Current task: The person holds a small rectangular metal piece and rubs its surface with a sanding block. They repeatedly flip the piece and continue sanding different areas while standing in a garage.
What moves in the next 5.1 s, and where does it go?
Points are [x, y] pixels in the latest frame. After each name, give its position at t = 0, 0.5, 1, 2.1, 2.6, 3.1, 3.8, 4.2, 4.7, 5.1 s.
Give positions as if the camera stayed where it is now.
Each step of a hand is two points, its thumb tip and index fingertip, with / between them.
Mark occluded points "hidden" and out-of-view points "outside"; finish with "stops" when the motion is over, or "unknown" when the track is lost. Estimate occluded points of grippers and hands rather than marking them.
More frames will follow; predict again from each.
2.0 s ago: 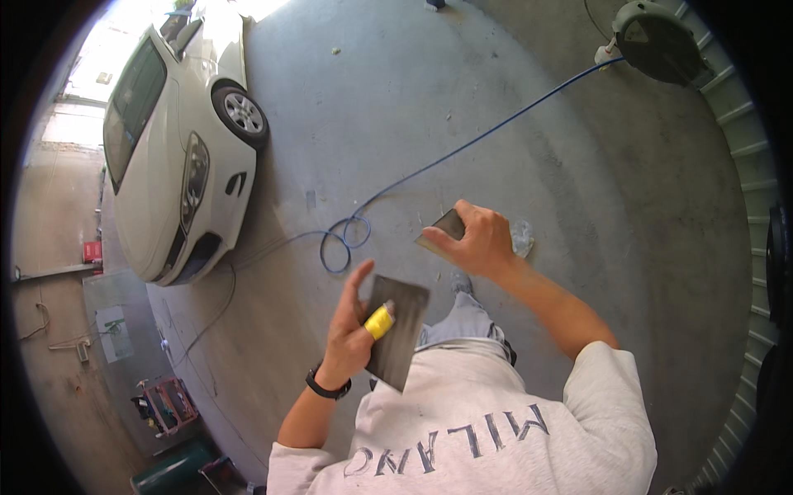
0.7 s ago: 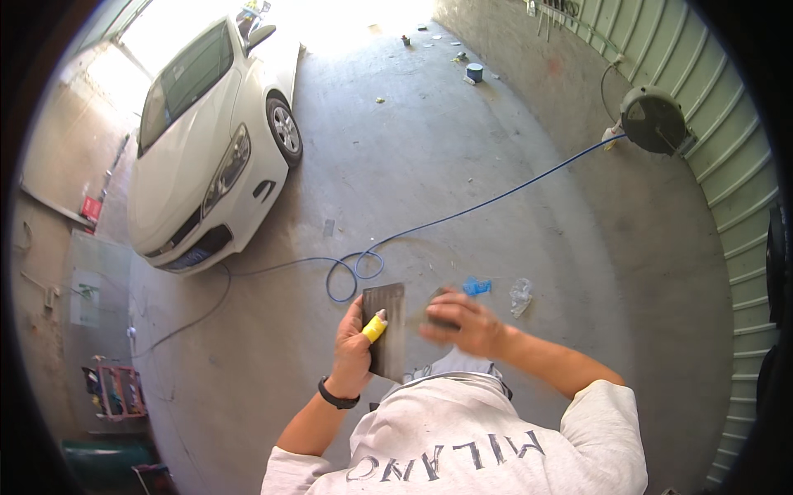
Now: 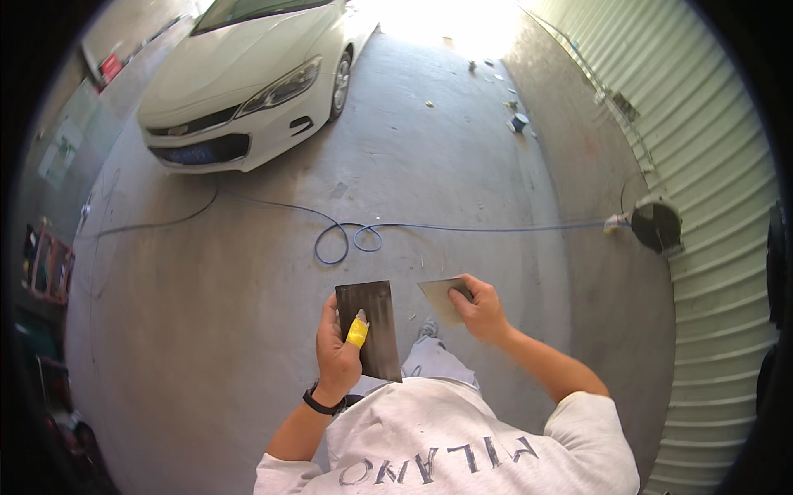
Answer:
dark rectangular metal scraper: [369, 329] [361, 351] [386, 377] [338, 325] [322, 339] [330, 349] [380, 381] [381, 347] [508, 342] [548, 358]
grey-beige sanding pad: [444, 298] [423, 300] [430, 277] [341, 391] [378, 356] [421, 286] [375, 348] [459, 350] [525, 367] [552, 343]
left hand: [362, 321]/[354, 293] [350, 340]/[347, 315] [385, 365]/[391, 321] [329, 319]/[330, 297] [315, 335]/[307, 307] [325, 344]/[318, 313] [388, 372]/[390, 366] [378, 340]/[383, 330] [514, 333]/[495, 296] [553, 348]/[546, 315]
right hand: [448, 298]/[443, 285] [404, 309]/[439, 298] [406, 280]/[437, 283] [363, 403]/[345, 410] [403, 370]/[380, 371] [423, 284]/[420, 267] [387, 349]/[380, 312] [462, 351]/[462, 318] [525, 369]/[517, 358] [557, 333]/[546, 344]

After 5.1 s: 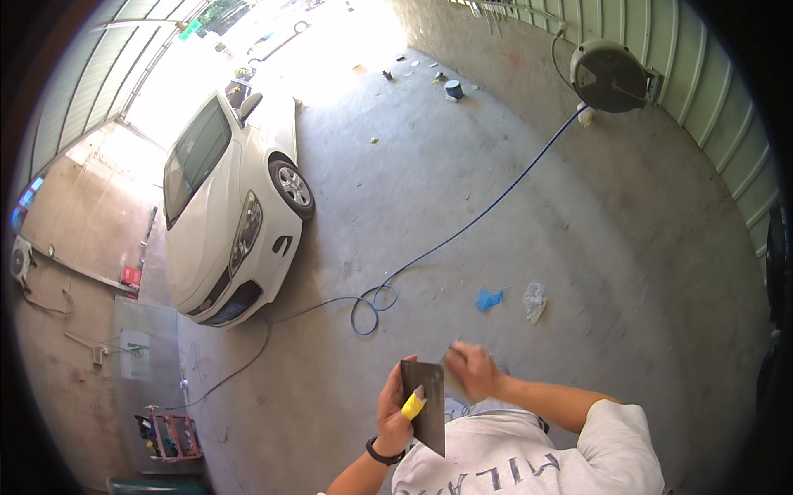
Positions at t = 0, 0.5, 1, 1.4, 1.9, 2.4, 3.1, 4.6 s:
dark rectangular metal scraper: [425, 403] [426, 395] [424, 389] [419, 362] [404, 353] [405, 360] [407, 360] [418, 380]
grey-beige sanding pad: [454, 375] [451, 374] [452, 353] [457, 370] [451, 343] [451, 361] [452, 365] [443, 387]
left hand: [421, 395]/[415, 356] [414, 383]/[404, 352] [420, 378]/[408, 347] [409, 355]/[399, 343] [393, 347]/[378, 336] [399, 353]/[375, 350] [401, 354]/[383, 346] [418, 376]/[395, 362]
right hand: [444, 367]/[455, 374] [448, 380]/[458, 374] [449, 329]/[450, 338] [447, 347]/[431, 355] [450, 357]/[438, 331] [450, 374]/[434, 345] [450, 379]/[442, 348] [452, 396]/[450, 390]

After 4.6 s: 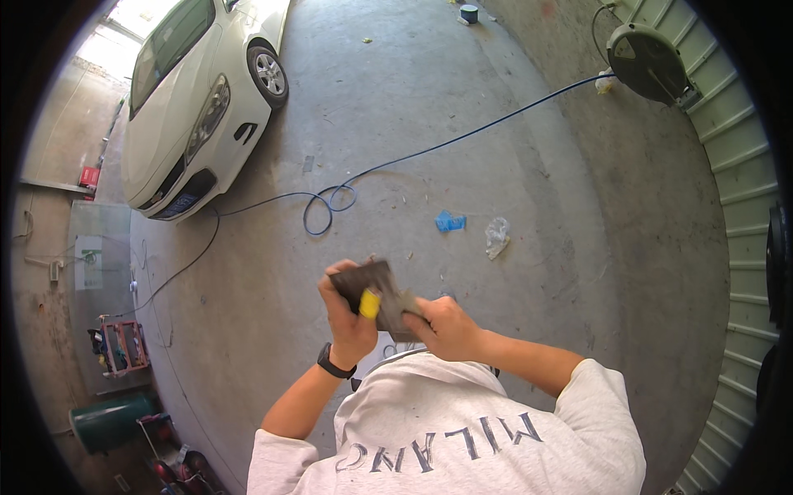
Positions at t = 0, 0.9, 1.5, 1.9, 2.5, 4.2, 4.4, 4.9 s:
dark rectangular metal scraper: [372, 297] [282, 293] [260, 320] [248, 309] [279, 294] [340, 315] [323, 304] [310, 313]
grey-beige sanding pad: [399, 309] [334, 322] [316, 314] [304, 308] [325, 291] [293, 316] [281, 306] [266, 321]
left hand: [373, 291]/[349, 271] [277, 282]/[271, 267] [255, 304]/[247, 285] [241, 294]/[238, 277] [265, 277]/[267, 262] [280, 320]/[301, 284] [270, 323]/[308, 259] [273, 351]/[296, 264]
right hand: [407, 322]/[406, 314] [330, 286]/[314, 308] [248, 321]/[268, 270] [284, 305]/[315, 294] [341, 310]/[320, 302] [333, 286]/[341, 277] [317, 283]/[321, 270] [305, 296]/[303, 281]

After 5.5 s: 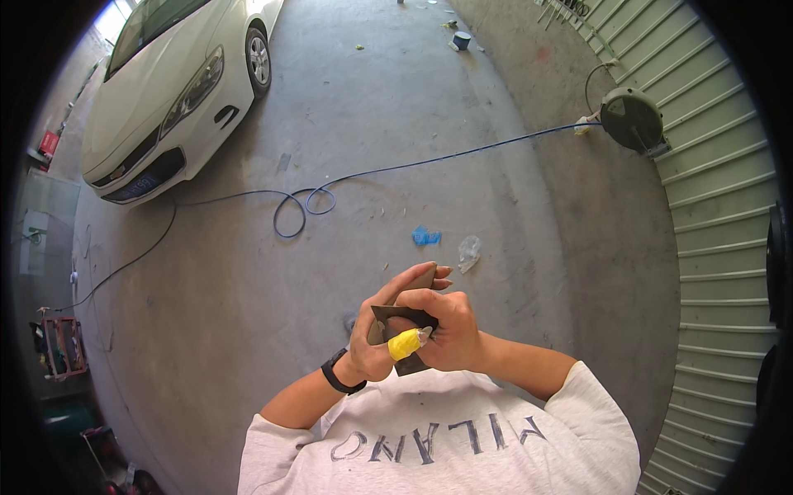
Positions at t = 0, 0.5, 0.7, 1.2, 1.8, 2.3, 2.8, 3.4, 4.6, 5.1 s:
dark rectangular metal scraper: [406, 334] [397, 344] [401, 339] [411, 326] [410, 338] [405, 337] [397, 347] [420, 310] [426, 312] [411, 342]
grey-beige sanding pad: [415, 287] [407, 290] [414, 282] [385, 302] [386, 286] [391, 282] [412, 288] [386, 328] [392, 326] [401, 313]
left hand: [424, 336]/[433, 261] [422, 342]/[414, 252] [421, 353]/[422, 258] [414, 348]/[406, 251] [357, 300]/[393, 237] [344, 289]/[399, 242] [401, 315]/[428, 256] [418, 346]/[426, 276] [431, 328]/[420, 286] [435, 330]/[433, 293]
right hand: [398, 323]/[396, 307] [394, 325]/[390, 309] [394, 316]/[394, 298] [397, 309]/[394, 295] [390, 319]/[392, 299] [389, 313]/[390, 295] [386, 336]/[386, 322] [403, 298]/[403, 280] [412, 299]/[419, 283] [403, 340]/[404, 320]

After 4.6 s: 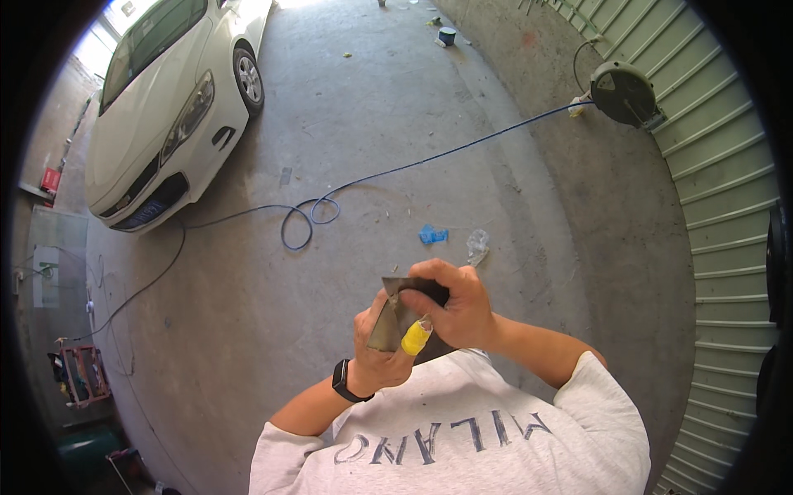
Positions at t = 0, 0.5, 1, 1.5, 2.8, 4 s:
dark rectangular metal scraper: [419, 309] [405, 340] [408, 333] [419, 319] [427, 305] [429, 304]
left hand: [425, 325]/[411, 284] [429, 327]/[427, 290] [437, 338]/[429, 302] [444, 341]/[434, 304] [441, 328]/[424, 274] [449, 328]/[435, 279]
right hand: [404, 298]/[409, 281] [398, 339]/[396, 319] [395, 331]/[390, 312] [403, 308]/[403, 291] [410, 300]/[415, 284] [409, 295]/[415, 276]

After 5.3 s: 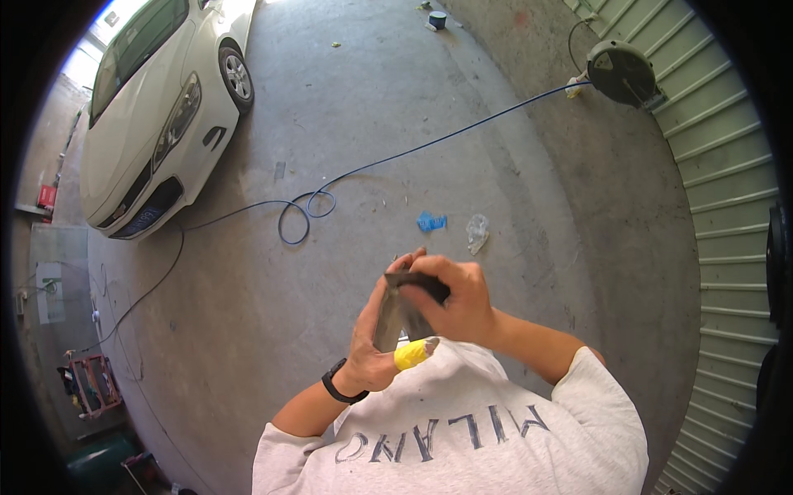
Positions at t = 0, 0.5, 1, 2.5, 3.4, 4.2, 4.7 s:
dark rectangular metal scraper: [418, 304] [407, 328] [395, 344] [410, 333] [403, 350] [399, 362] [436, 309]
grey-beige sanding pad: [388, 322] [391, 301] [397, 292] [389, 331] [428, 298] [408, 303] [380, 295]
left hand: [433, 348]/[406, 259] [428, 338]/[420, 267] [414, 325]/[410, 251] [434, 347]/[435, 275] [438, 355]/[438, 272] [410, 362]/[408, 256] [334, 281]/[374, 251]
right hand: [405, 289]/[413, 271] [390, 324]/[399, 309] [392, 340]/[387, 320] [393, 333]/[399, 312] [398, 351]/[392, 337] [390, 352]/[392, 336] [430, 298]/[434, 281]

